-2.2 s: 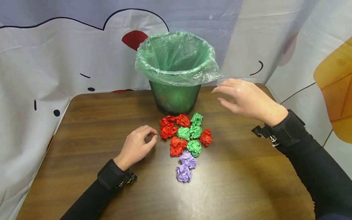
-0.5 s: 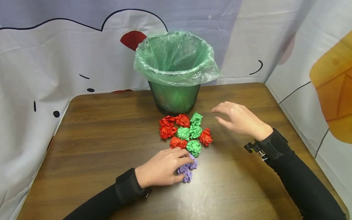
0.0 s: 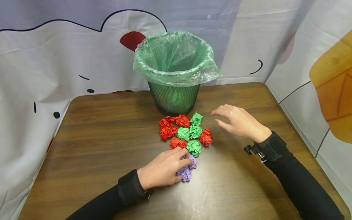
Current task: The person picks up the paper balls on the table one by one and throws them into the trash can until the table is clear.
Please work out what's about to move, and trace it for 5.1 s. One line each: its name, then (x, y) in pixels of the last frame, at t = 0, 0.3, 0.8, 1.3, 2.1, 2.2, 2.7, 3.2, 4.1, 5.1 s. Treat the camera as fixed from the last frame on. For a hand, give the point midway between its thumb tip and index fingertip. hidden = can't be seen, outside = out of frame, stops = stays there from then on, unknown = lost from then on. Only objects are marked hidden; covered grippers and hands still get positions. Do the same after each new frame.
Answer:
purple crumpled paper ball: (185, 174) (184, 174) (183, 172) (183, 169) (179, 164) (178, 162) (176, 150) (170, 123) (150, 59) (145, 34)
left hand: (186, 168) (185, 170) (184, 169) (183, 167) (179, 162) (179, 161) (177, 149) (169, 124) (149, 56) (145, 33)
right hand: (211, 118) (212, 119) (212, 120) (212, 122) (213, 122) (213, 123) (213, 123) stops

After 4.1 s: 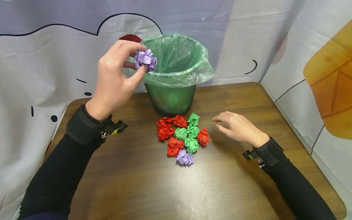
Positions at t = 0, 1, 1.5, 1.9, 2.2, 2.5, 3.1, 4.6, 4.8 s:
purple crumpled paper ball: (145, 61) (140, 37) (145, 36) (159, 68) hidden hidden hidden hidden hidden
left hand: (144, 58) (140, 36) (145, 35) (148, 38) (145, 42) (137, 52) (136, 76) (141, 113) (141, 116)
right hand: (212, 124) (212, 125) (214, 125) (215, 126) (214, 126) (214, 126) (213, 126) (206, 133) (205, 134)

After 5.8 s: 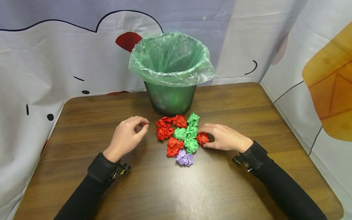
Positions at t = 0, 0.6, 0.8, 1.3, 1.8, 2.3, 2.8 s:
red crumpled paper ball: (202, 139) (206, 135) (211, 128) (218, 113) (218, 88) (213, 68) (200, 50)
left hand: (147, 125) (147, 128) (147, 129) (149, 130) (149, 132) (150, 134) (150, 136)
right hand: (198, 139) (203, 136) (208, 130) (215, 116) (216, 91) (211, 71) (200, 55)

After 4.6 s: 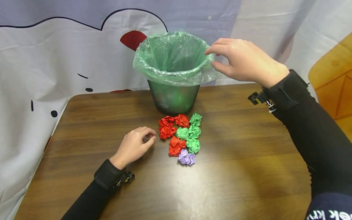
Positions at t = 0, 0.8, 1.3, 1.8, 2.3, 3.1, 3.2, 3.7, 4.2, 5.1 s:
purple crumpled paper ball: (186, 158) (186, 158) (186, 158) (186, 158) (186, 158) (188, 161) (188, 162) (188, 161) (186, 153) (165, 104)

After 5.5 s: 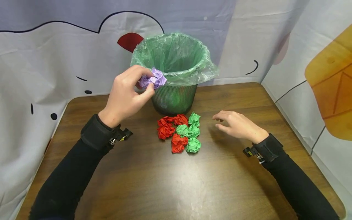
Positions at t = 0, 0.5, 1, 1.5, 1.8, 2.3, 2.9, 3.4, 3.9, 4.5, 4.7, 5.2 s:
purple crumpled paper ball: (153, 79) (147, 53) (144, 38) (148, 39) (156, 58) hidden hidden hidden hidden hidden hidden hidden
left hand: (150, 81) (143, 55) (141, 40) (145, 40) (148, 45) (142, 58) (135, 75) (138, 89) (142, 103) (145, 113) (146, 115) (148, 118)
right hand: (212, 122) (212, 122) (212, 123) (212, 123) (211, 123) (211, 123) (211, 124) (210, 125) (210, 126) (210, 128) (209, 129) (200, 135)

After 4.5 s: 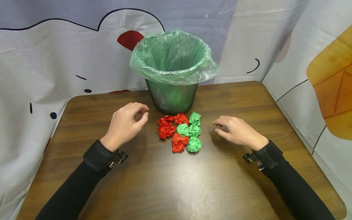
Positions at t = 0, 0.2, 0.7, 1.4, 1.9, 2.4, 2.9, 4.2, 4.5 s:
green crumpled paper ball: (194, 144) (194, 144) (194, 144) (194, 144) (194, 147) (196, 142) (198, 123) (194, 48) (192, 40)
left hand: (146, 113) (146, 115) (149, 118) (150, 122) (150, 123) (150, 124) (149, 125) (150, 128) (149, 128)
right hand: (211, 127) (210, 128) (200, 135) (192, 143) (190, 146) (193, 141) (195, 124) (191, 49) (189, 41)

